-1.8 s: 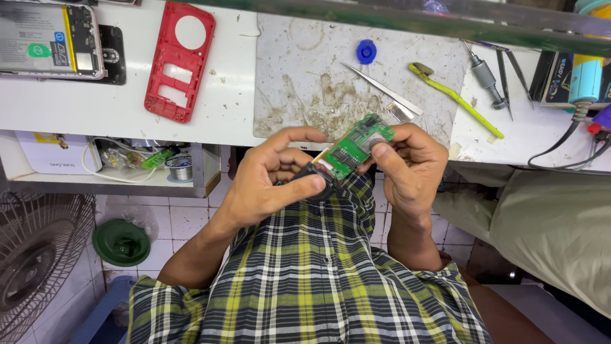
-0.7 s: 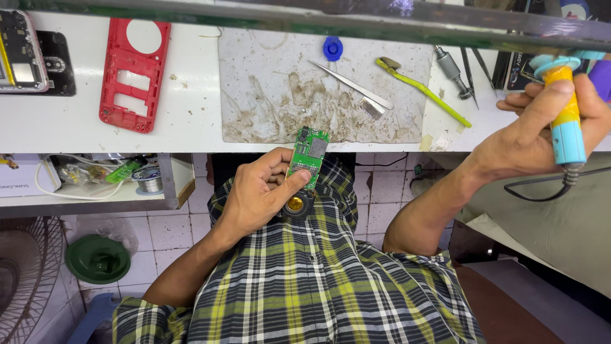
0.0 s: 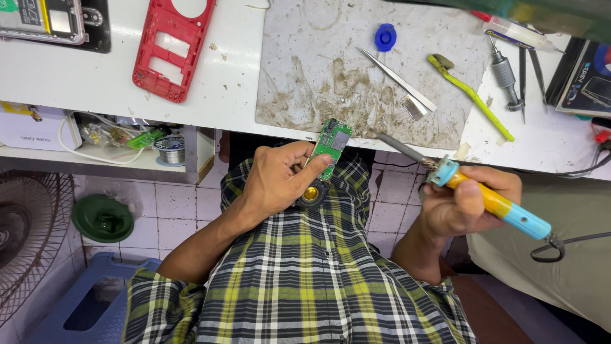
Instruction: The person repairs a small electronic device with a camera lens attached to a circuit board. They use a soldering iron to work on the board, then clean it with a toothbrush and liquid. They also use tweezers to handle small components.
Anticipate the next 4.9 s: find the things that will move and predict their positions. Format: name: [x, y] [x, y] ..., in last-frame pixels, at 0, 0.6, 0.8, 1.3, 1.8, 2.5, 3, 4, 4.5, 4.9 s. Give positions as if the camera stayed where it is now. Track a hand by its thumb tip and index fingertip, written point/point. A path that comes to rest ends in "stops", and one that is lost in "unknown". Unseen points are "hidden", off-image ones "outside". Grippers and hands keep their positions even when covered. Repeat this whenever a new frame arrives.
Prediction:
green circuit board with round black part: [327, 153] [329, 152] [329, 152] [331, 152] [332, 151] [341, 166] [316, 156] [321, 153] stops
blue and yellow soldering iron: [462, 183] [438, 171] [436, 171] [425, 178] [428, 174] [431, 241] [486, 263] [409, 185] [402, 194] [415, 170]
left hand: [328, 159]/[321, 162] [328, 160]/[325, 156] [328, 161]/[325, 157] [328, 160]/[323, 163] [329, 160]/[324, 161] [337, 182]/[325, 174] [313, 164]/[308, 158] [319, 163]/[314, 164] stops
right hand: [479, 182]/[478, 172] [450, 166]/[451, 165] [450, 167]/[450, 165] [420, 169]/[439, 161] [415, 178]/[425, 160] [413, 240]/[426, 237] [473, 260]/[486, 262] [406, 190]/[415, 176] [392, 196]/[396, 181] [413, 155]/[426, 149]

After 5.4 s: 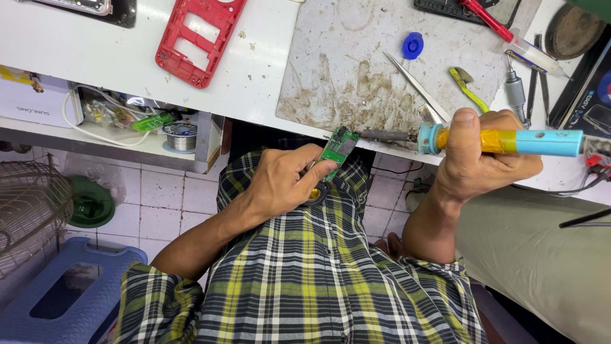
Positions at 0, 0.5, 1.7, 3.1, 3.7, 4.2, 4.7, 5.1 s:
green circuit board with round black part: [334, 156] [328, 155] [327, 155] [333, 172] [337, 183] [339, 183] [336, 175] [344, 188]
blue and yellow soldering iron: [453, 140] [498, 233] [407, 190] [471, 230] [467, 240] [460, 233] [427, 228] [451, 284]
left hand: [332, 169]/[324, 167] [325, 166]/[318, 163] [326, 164]/[315, 168] [327, 182]/[317, 181] [334, 197]/[319, 198] [336, 199]/[318, 201] [335, 189]/[319, 190] [342, 202]/[329, 193]
right hand: [472, 115]/[469, 145] [543, 238]/[527, 224] [386, 183]/[409, 173] [486, 232]/[517, 241] [481, 240]/[514, 254] [466, 240]/[505, 245] [416, 236]/[464, 242] [441, 284]/[487, 297]

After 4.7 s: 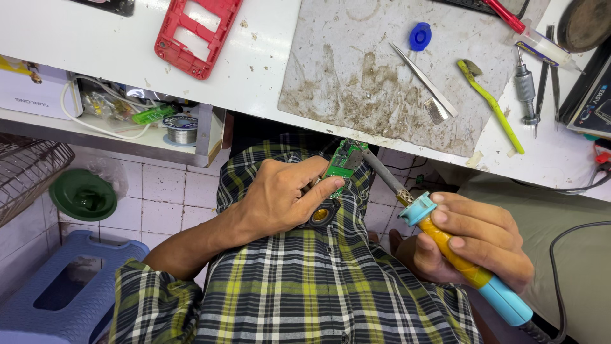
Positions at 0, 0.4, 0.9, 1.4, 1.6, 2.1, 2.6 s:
green circuit board with round black part: [340, 169] [348, 182] [329, 160] [335, 165] [336, 160] [328, 153] [327, 151]
blue and yellow soldering iron: [433, 225] [457, 282] [479, 272] [456, 234] [469, 208] [453, 170] [443, 165]
left hand: [338, 184]/[322, 185] [345, 197]/[333, 187] [322, 170]/[301, 175] [331, 177]/[315, 180] [335, 168]/[334, 159] [330, 160]/[329, 145] [330, 155]/[330, 144]
right hand: [421, 232]/[472, 239] [447, 282]/[494, 296] [484, 277]/[517, 283] [465, 236]/[499, 244] [483, 207]/[513, 215] [465, 167]/[498, 167] [452, 160]/[488, 161]

